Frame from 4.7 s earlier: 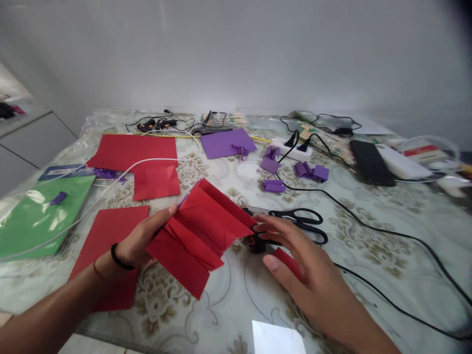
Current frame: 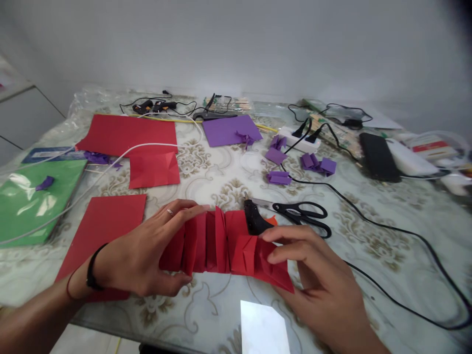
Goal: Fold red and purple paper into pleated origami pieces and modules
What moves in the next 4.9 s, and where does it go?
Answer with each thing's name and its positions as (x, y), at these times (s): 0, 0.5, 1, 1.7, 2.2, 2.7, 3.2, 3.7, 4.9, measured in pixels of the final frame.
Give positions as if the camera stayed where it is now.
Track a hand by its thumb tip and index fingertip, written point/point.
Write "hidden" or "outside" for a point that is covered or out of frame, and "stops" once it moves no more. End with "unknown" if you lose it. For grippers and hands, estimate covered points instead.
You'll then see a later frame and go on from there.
large pleated red origami piece: (205, 242) (210, 242) (208, 241) (207, 242) (205, 254) (205, 261) (208, 269) (209, 271) (211, 273)
small folded red paper module: (260, 261) (263, 266) (259, 261) (244, 262) (235, 270) (230, 274) (221, 252) (225, 245) (237, 244)
left hand: (184, 272)/(207, 210) (196, 273)/(212, 211) (197, 283)/(211, 211) (201, 263)/(217, 241) (203, 282)/(224, 230) (203, 297)/(223, 229) (215, 299)/(224, 226) (212, 254)/(222, 232) (214, 252)/(224, 237)
right hand: (265, 260)/(270, 265) (265, 259)/(275, 273) (258, 257)/(261, 263) (246, 281)/(232, 261) (237, 298)/(225, 270) (251, 296)/(220, 279) (240, 263)/(217, 251) (238, 258)/(218, 246) (241, 261)/(230, 249)

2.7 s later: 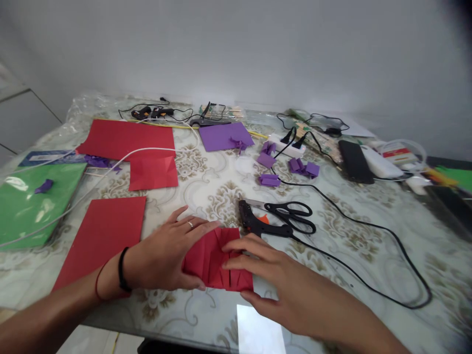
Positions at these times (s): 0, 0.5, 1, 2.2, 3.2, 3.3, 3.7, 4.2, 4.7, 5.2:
large pleated red origami piece: (204, 258) (207, 264) (208, 267) (210, 268) stops
small folded red paper module: (229, 263) (220, 247) (220, 243) (226, 241) stops
left hand: (203, 291)/(221, 227) (214, 290)/(222, 224) (210, 251)/(220, 230) (213, 248)/(222, 234) (214, 247)/(225, 226) (212, 248)/(223, 235) (207, 251)/(216, 254) (210, 249)/(215, 256) (213, 262)/(212, 256) (211, 259)/(211, 256)
right hand: (247, 287)/(219, 272) (237, 258)/(216, 247) (235, 253)/(216, 243) (238, 256)/(227, 245) (241, 252)/(239, 247) (242, 253)/(241, 251) (244, 255)/(241, 258) (244, 254)/(241, 263) (242, 254)/(238, 253) (240, 255)/(240, 254)

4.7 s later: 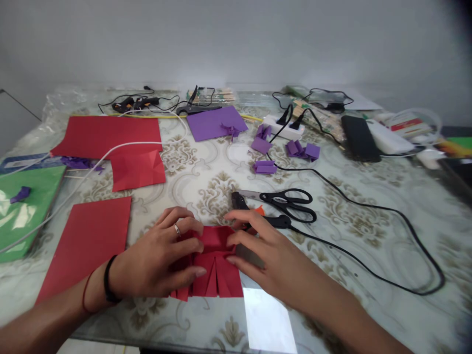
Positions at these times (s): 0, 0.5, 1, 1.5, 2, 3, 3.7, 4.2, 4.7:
large pleated red origami piece: (199, 271) (199, 272) (199, 272) (199, 272) (197, 271) (197, 271) (200, 264) (202, 264) (204, 262)
small folded red paper module: (215, 239) (215, 239) (214, 240) (214, 242) (212, 242) (212, 241) (225, 225) (240, 209) (252, 195)
left hand: (200, 264)/(199, 258) (198, 261)/(197, 258) (197, 253)/(208, 251) (202, 258)/(204, 256) (202, 257)/(207, 249) (201, 252)/(210, 235) (203, 256)/(203, 225) (206, 319)/(216, 228) (207, 317)/(213, 232)
right hand: (233, 252)/(229, 252) (231, 253)/(231, 252) (227, 253)/(217, 237) (223, 255)/(221, 248) (223, 255)/(222, 251) (224, 253)/(219, 244) (238, 237)/(234, 222) (250, 221)/(253, 198) (262, 211)/(270, 186)

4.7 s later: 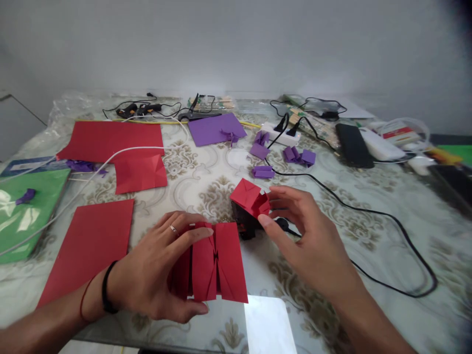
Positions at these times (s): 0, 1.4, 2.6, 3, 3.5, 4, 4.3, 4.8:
large pleated red origami piece: (205, 263) (204, 249) (209, 245) (209, 245) (208, 244) (204, 246) (202, 247) (197, 248)
small folded red paper module: (251, 199) (279, 291) stops
left hand: (208, 316)/(214, 233) (189, 247)/(205, 253) (167, 254)/(177, 251) (164, 248)/(177, 249) (176, 240)/(191, 243) (195, 260)/(202, 242) (198, 271)/(203, 249) (184, 235)/(195, 208)
right hand: (261, 214)/(268, 191) (232, 245)/(223, 252) (263, 239)/(265, 250) (264, 238)/(264, 249) (251, 236)/(245, 246) (231, 257)/(221, 231) (226, 255)/(219, 233) (229, 251)/(217, 235)

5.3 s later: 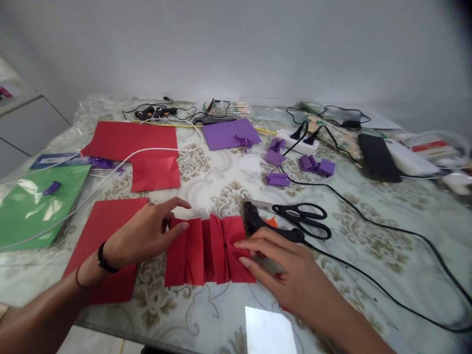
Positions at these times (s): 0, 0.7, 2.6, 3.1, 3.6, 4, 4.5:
large pleated red origami piece: (209, 251) (198, 248) (200, 232) (196, 231) (199, 229) (201, 234) (198, 235)
left hand: (188, 223)/(191, 210) (174, 213)/(177, 208) unknown
right hand: (245, 253)/(232, 249) (245, 255)/(232, 247) (268, 245)/(268, 254) (265, 242)/(262, 251) (261, 235)/(251, 236) (245, 245)/(240, 214) (241, 255)/(213, 235)

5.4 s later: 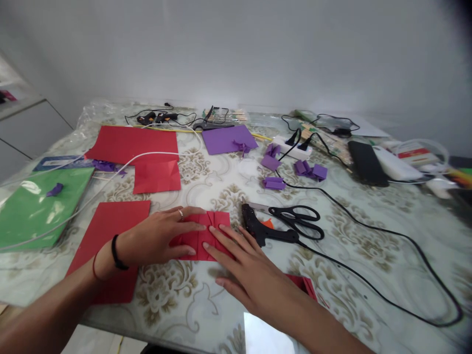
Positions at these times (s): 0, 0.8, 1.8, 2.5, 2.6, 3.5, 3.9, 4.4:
left hand: (191, 250)/(205, 231) (212, 258)/(216, 222) (207, 255)/(219, 225) (207, 255)/(218, 223) (207, 255)/(218, 223) (205, 254)/(217, 221) (207, 260)/(218, 221) (208, 263)/(220, 217)
right hand: (218, 277)/(203, 248) (221, 269)/(215, 243) (220, 268)/(213, 246) (221, 265)/(211, 238) (220, 265)/(211, 238) (248, 244)/(228, 233) (224, 268)/(220, 244) (220, 270)/(225, 215)

